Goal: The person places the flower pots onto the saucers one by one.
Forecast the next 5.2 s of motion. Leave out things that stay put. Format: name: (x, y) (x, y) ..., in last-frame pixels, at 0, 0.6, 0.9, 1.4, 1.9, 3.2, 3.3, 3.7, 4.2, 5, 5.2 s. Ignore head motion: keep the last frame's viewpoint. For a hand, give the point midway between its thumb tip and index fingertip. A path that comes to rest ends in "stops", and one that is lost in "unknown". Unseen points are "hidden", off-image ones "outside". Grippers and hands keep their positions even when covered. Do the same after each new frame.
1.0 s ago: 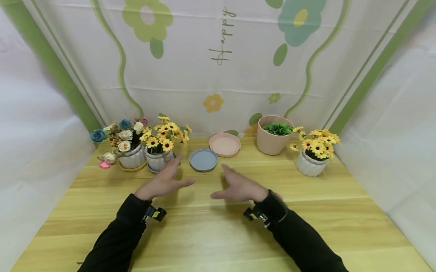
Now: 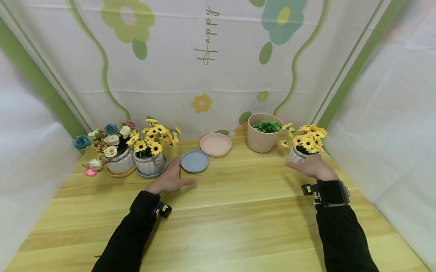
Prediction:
blue saucer: (195, 161) (197, 160) (198, 161) (200, 165) (206, 175) (213, 198) stops
white pot with yellow daisies: (304, 148) (304, 148) (304, 146) (303, 147) (303, 147) (289, 150) (287, 150) (279, 151) (267, 154) (238, 163) (232, 169)
left hand: (187, 167) (195, 161) (196, 161) (197, 165) (202, 174) (211, 197) stops
right hand: (300, 157) (303, 144) (302, 145) (302, 145) (302, 145) (287, 148) (285, 148) (276, 150) (262, 154) (232, 166) (225, 172)

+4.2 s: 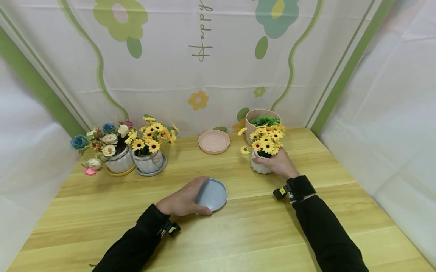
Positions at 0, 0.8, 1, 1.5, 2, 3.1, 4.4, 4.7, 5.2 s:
blue saucer: (211, 195) (211, 195) (210, 196) (209, 201) hidden (214, 212) hidden hidden (209, 199)
white pot with yellow daisies: (264, 150) (235, 160) (229, 165) (217, 177) (211, 183) (212, 185) (214, 187) (212, 183) (201, 174)
left hand: (209, 194) (210, 194) (210, 194) (207, 195) (213, 203) (212, 202) (202, 198) (196, 193) (187, 182)
right hand: (260, 150) (229, 163) (222, 169) (210, 184) (205, 190) (203, 191) (206, 202) (203, 200) (193, 188)

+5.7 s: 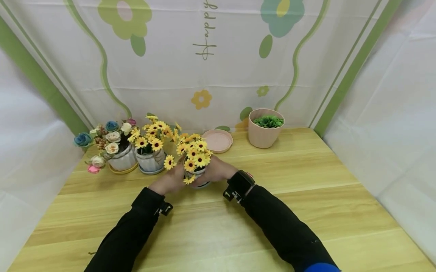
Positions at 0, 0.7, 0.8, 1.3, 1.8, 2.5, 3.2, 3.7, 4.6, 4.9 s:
blue saucer: (200, 184) (191, 170) (191, 168) hidden hidden hidden (182, 158) stops
white pot with yellow daisies: (195, 160) (188, 148) (188, 147) (185, 142) (181, 140) stops
left hand: (181, 169) (178, 159) (177, 158) (177, 154) (175, 153) (174, 152) (192, 163) (194, 163) (207, 149) (210, 150)
right hand: (187, 174) (180, 156) (180, 154) (185, 153) (180, 154) (177, 148) (188, 151) (224, 140) (271, 125) (270, 120)

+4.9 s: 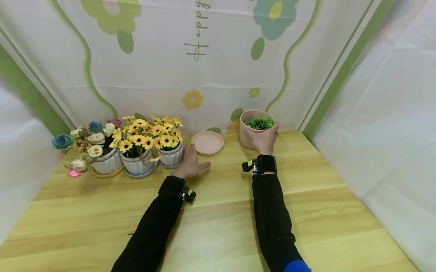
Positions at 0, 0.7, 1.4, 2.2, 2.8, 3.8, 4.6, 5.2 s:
pink saucer: (208, 143) (207, 143) (208, 143) (210, 151) (207, 164) (202, 180) (200, 182) (200, 184)
pink pot with green plant: (258, 130) (256, 129) (255, 129) (255, 130) (255, 131) (252, 134) (246, 140) (241, 147)
left hand: (201, 152) (200, 149) (200, 151) (200, 161) (192, 176) (187, 182) (186, 182) unknown
right hand: (262, 123) (260, 122) (260, 123) (259, 124) (259, 125) (257, 127) (254, 134) (248, 141)

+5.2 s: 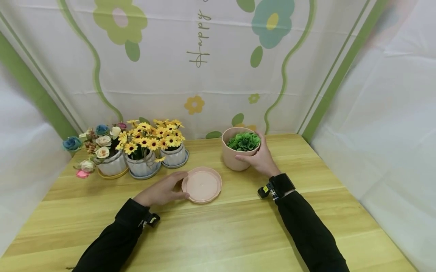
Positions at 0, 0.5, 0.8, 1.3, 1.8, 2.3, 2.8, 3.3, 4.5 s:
pink saucer: (202, 184) (202, 185) (201, 186) (201, 191) (201, 198) stops
pink pot with green plant: (240, 149) (237, 149) (229, 150) (210, 165) (202, 174) stops
right hand: (248, 143) (244, 142) (237, 143) (219, 155) (211, 166) (210, 165) (210, 166) (210, 168) (208, 164)

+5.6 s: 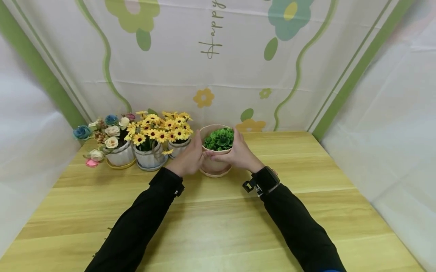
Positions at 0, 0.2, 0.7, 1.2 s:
pink saucer: (215, 171) (215, 168) (216, 160) (216, 156)
pink pot with green plant: (217, 149) (217, 146) (217, 140) (217, 136)
left hand: (202, 141) (202, 137) (201, 131) (201, 128)
right hand: (222, 140) (223, 137) (223, 131) (224, 127)

